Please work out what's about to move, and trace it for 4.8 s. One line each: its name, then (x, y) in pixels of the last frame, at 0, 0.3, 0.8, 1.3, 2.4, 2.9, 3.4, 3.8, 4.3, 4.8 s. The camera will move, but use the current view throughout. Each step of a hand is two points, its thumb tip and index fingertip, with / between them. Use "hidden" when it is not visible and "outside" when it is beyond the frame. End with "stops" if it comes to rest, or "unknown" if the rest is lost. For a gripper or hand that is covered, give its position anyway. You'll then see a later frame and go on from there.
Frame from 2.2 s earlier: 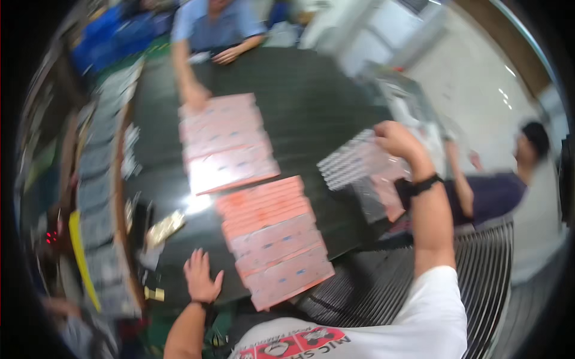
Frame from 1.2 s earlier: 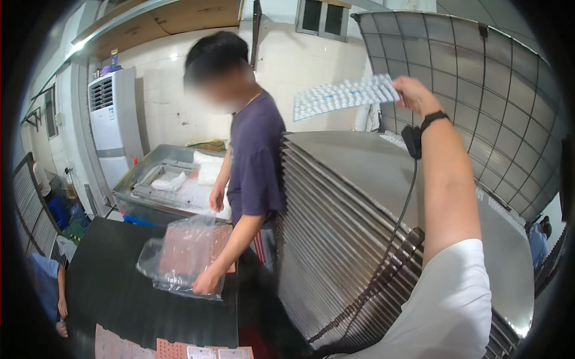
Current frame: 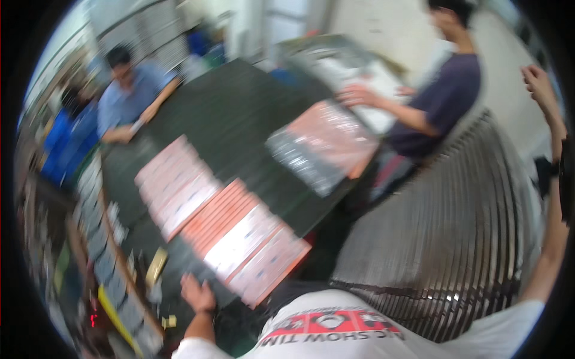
translucent keyboard sheet with white domes: (242, 241) (242, 241) (249, 237) (251, 224) (557, 220) (523, 284) (524, 275) hidden hidden hidden
left hand: (206, 285)/(190, 277) (205, 289)/(187, 284) (212, 283)/(192, 277) (213, 285)/(193, 279) (215, 257)/(200, 247) (256, 219)/(242, 205) (292, 215)/(279, 200) (210, 273)/(191, 265) (215, 282)/(190, 274) (217, 284)/(192, 277)
right hand: (521, 71)/(520, 70) (261, 226)/(261, 213) (213, 265)/(219, 258) (231, 218)/(233, 218) unknown

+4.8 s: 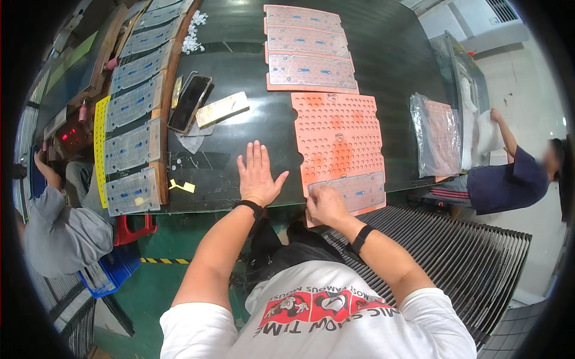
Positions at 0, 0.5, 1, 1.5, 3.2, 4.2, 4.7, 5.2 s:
translucent keyboard sheet with white domes: (349, 195) (409, 185) (479, 177) (491, 350) hidden hidden hidden hidden
stained orange perforated tray: (341, 154) (341, 154) (341, 154) (341, 154) (341, 154) (336, 155) (385, 167) (419, 148)
left hand: (284, 172)/(261, 146) (274, 172)/(255, 146) (263, 163)/(249, 139) (320, 159)/(311, 133) (283, 163)/(270, 140) (292, 178)/(279, 153) (321, 201)/(329, 178) (121, 133)/(113, 130)
right hand: (309, 199)/(316, 198) (441, 177)/(442, 182) (511, 193)/(510, 195) unknown

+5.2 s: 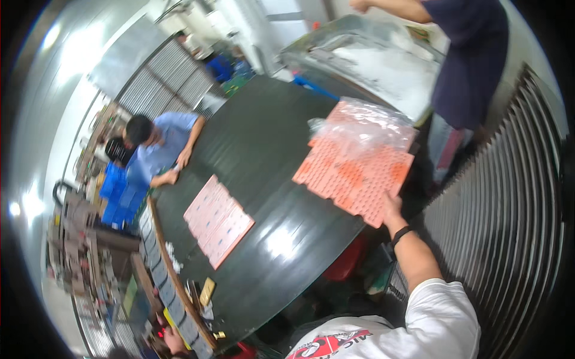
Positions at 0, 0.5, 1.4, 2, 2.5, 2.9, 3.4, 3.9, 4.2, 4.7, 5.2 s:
translucent keyboard sheet with white domes: (203, 201) (203, 201) (232, 225) (247, 241) (244, 242) (244, 242) (244, 242) (244, 242) (249, 239) (259, 238) (259, 238)
translucent keyboard sheet with white domes: (217, 220) (217, 220) (252, 245) (267, 261) (266, 262) (266, 262) (266, 262) (266, 262) (270, 263) (281, 260) (281, 260)
translucent keyboard sheet with white domes: (233, 239) (233, 239) (276, 265) (288, 286) (286, 288) (286, 288) (286, 288) (286, 288) (288, 287) (303, 284) (303, 284)
stained orange perforated tray: (354, 176) (332, 177) stops
orange perforated tray: (218, 221) (218, 221) (252, 245) (268, 263) (267, 262) (267, 262) (267, 262) (267, 262) (270, 263) (282, 259) (282, 259)
left hand: (175, 322)/(174, 321) (238, 276)/(222, 268) (282, 282)/(262, 271) (299, 304)/(272, 296) (324, 276)/(304, 258) (288, 299)/(267, 290) (279, 277)/(255, 270) (291, 264)/(271, 250) (266, 275)/(244, 269) (262, 259)/(239, 252) (273, 236)/(255, 225)
right hand: (386, 191)/(387, 192) (316, 215)/(319, 200) (313, 258)/(300, 237) (311, 279)/(307, 253) (321, 272)/(315, 246) (325, 270)/(317, 246) (285, 267)/(278, 245) (292, 256)/(291, 229) (293, 249)/(291, 226) (269, 237)/(267, 214) (279, 224)/(280, 197)

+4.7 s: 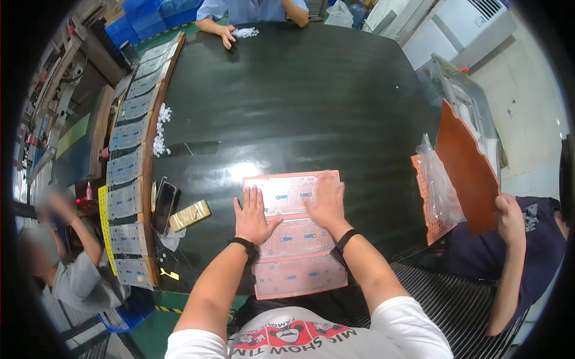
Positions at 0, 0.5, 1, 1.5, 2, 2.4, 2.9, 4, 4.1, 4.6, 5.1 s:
translucent keyboard sheet with white domes: (293, 196) (293, 196) (293, 196) (293, 196) (293, 196) (305, 197) (305, 199) (480, 199) (502, 228) hidden (509, 341)
left hand: (280, 219)/(256, 190) (313, 206)/(300, 176) (292, 209)/(275, 181) (280, 219)/(262, 189) (252, 236)/(235, 216) (244, 267)/(233, 249) unknown
right hand: (304, 200)/(321, 177) (322, 194)/(346, 172) (317, 199)/(341, 174) (316, 201)/(339, 175) (324, 186)/(330, 174) (257, 202)/(271, 193) (272, 193)/(277, 191) (505, 189)/(503, 184) (527, 210)/(525, 206) unknown

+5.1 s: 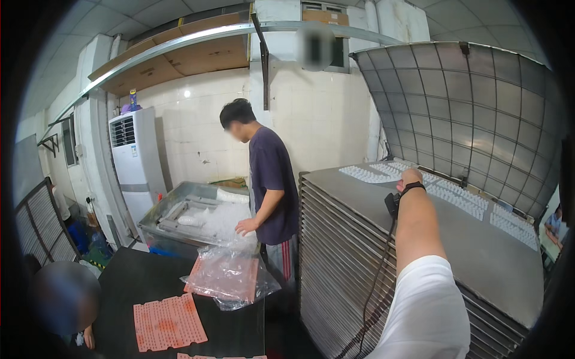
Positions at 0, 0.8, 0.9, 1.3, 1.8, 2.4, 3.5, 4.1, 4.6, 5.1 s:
translucent keyboard sheet with white domes: (368, 175) (387, 185) stops
translucent keyboard sheet with white domes: outside outside outside outside outside outside (354, 168) (445, 206) (436, 206) (436, 206)
right hand: (406, 173)/(402, 174) (349, 146)/(352, 146) (290, 152)/(293, 154) (211, 353)/(209, 348) outside (197, 351)/(199, 349) (398, 135)/(398, 141) (481, 208)/(479, 212) (471, 184)/(471, 184) (209, 310)/(212, 303)

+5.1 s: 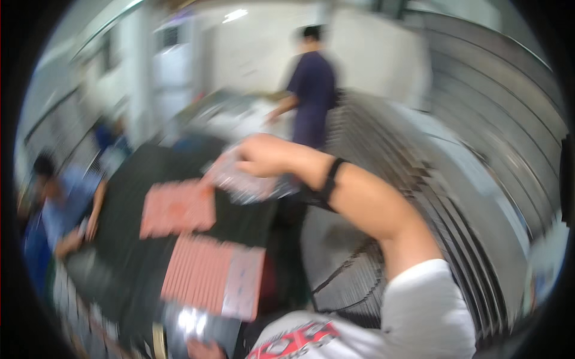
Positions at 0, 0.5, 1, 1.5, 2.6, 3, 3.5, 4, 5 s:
translucent keyboard sheet with white domes: (243, 283) (247, 279) (250, 277) (258, 222) (499, 251) (509, 240) (505, 231) hidden hidden
left hand: (213, 338)/(194, 333) (217, 338)/(197, 334) (219, 338)/(199, 333) (217, 343)/(197, 338) (246, 269)/(233, 258) (267, 270)/(256, 259) (241, 300)/(229, 292) (221, 337)/(199, 333) (231, 328)/(204, 333)
right hand: (244, 165)/(247, 162) (241, 313)/(244, 306) (240, 304)/(243, 301) (254, 196)/(255, 195) (528, 264)/(528, 264) (534, 257)/(531, 263) (545, 235)/(546, 235) (410, 135)/(411, 124) (293, 269)/(295, 266)

